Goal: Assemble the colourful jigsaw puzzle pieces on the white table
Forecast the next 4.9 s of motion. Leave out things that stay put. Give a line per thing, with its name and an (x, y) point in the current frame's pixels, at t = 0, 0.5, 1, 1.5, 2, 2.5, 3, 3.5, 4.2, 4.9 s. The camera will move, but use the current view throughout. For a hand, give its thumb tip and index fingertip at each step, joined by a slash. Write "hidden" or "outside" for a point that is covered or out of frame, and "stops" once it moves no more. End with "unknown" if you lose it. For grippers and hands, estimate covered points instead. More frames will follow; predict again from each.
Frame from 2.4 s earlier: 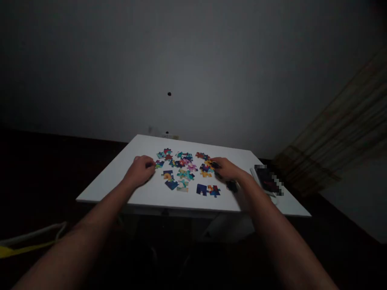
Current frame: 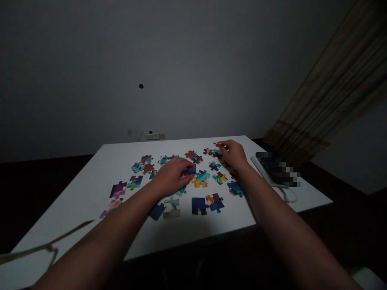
yellow puzzle piece: (200, 182) (200, 182) (200, 182) (200, 182) (200, 182) (200, 182) (200, 182) (200, 182) (200, 182) (204, 169)
turquoise puzzle piece: (203, 176) (203, 176) (203, 176) (203, 176) (203, 176) (203, 172) (203, 169) (225, 145) (229, 149) (233, 153)
red puzzle piece: (190, 155) (190, 155) (191, 152) (189, 160) (185, 164) (183, 163) (187, 159) stops
dark multicoloured puzzle piece: (198, 159) (197, 158) (198, 156) (198, 158) (203, 158) (218, 153) stops
left hand: (192, 176)/(194, 169) (188, 174)/(196, 168) (184, 165)/(186, 157) (186, 164)/(189, 161) (181, 161)/(183, 157) (178, 161)/(181, 157) (186, 167)/(190, 158) (186, 169)/(191, 161) (189, 173)/(190, 160) (187, 173)/(186, 160)
right hand: (220, 146)/(216, 144) (199, 161)/(200, 157) (200, 159)/(200, 157) (198, 160)/(199, 159) (203, 160)/(204, 158) unknown

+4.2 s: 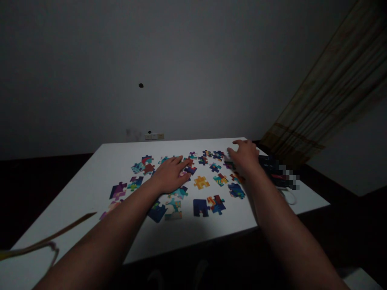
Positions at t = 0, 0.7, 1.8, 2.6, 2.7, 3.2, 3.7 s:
yellow puzzle piece: (201, 183) (206, 171) hidden hidden hidden hidden hidden
left hand: (191, 174)/(191, 161) (188, 174)/(187, 161) (181, 169)/(178, 158) (181, 166)/(177, 155) (173, 166)/(168, 154) (153, 209)/(138, 184) (191, 201)/(174, 180)
right hand: (228, 150)/(231, 147) (204, 176)/(205, 172) (205, 166)/(206, 168) (230, 159)/(228, 164) (230, 176)/(226, 172) (215, 195)/(220, 175) (216, 196)/(220, 175)

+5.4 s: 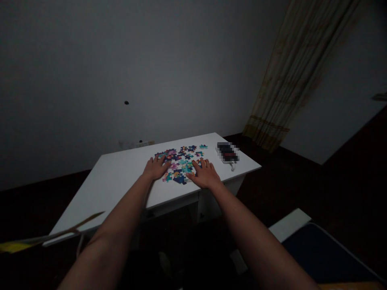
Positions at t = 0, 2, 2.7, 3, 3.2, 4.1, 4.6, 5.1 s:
right hand: (186, 173)/(193, 161) (179, 176)/(184, 163) (179, 173)/(182, 162) (179, 171)/(182, 162) (186, 161)/(187, 157) (195, 147)/(194, 151) (189, 152)/(188, 150) (189, 155)/(187, 151)

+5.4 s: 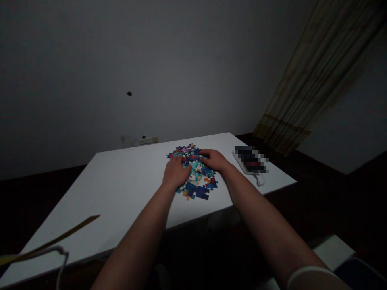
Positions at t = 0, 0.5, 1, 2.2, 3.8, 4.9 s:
dark blue corner puzzle piece: (203, 193) (203, 193) (203, 193) (203, 193) (203, 193) (196, 184)
right hand: (200, 159)/(197, 154) (200, 159)/(197, 154) (200, 159)/(197, 154) (201, 157)/(198, 154) (204, 152)/(201, 153) (184, 190)/(194, 168)

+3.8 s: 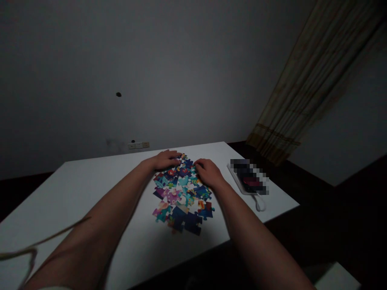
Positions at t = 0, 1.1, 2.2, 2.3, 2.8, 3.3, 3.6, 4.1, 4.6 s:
dark blue corner puzzle piece: (193, 224) (186, 211) (209, 200) (210, 201) (214, 200) stops
right hand: (197, 164)/(193, 165) (170, 216)/(184, 185) (198, 204)/(199, 178) (202, 207)/(202, 179) (206, 205)/(208, 183) stops

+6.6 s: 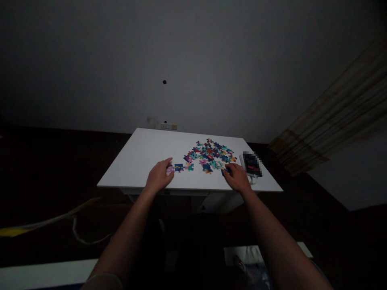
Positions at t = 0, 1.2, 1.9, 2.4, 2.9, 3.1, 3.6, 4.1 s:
left hand: (172, 171)/(172, 159) (176, 172)/(183, 166) (186, 174)/(194, 168) (207, 173)/(212, 171) (214, 175)/(208, 161) (218, 174)/(212, 161) (216, 173)/(215, 165) (210, 168)/(210, 159)
right hand: (225, 170)/(225, 166) (225, 170)/(225, 166) (225, 171)/(225, 165) (227, 171)/(225, 165) (227, 171)/(225, 166) (227, 170)/(225, 166) (232, 171)/(228, 166) (227, 170)/(225, 163)

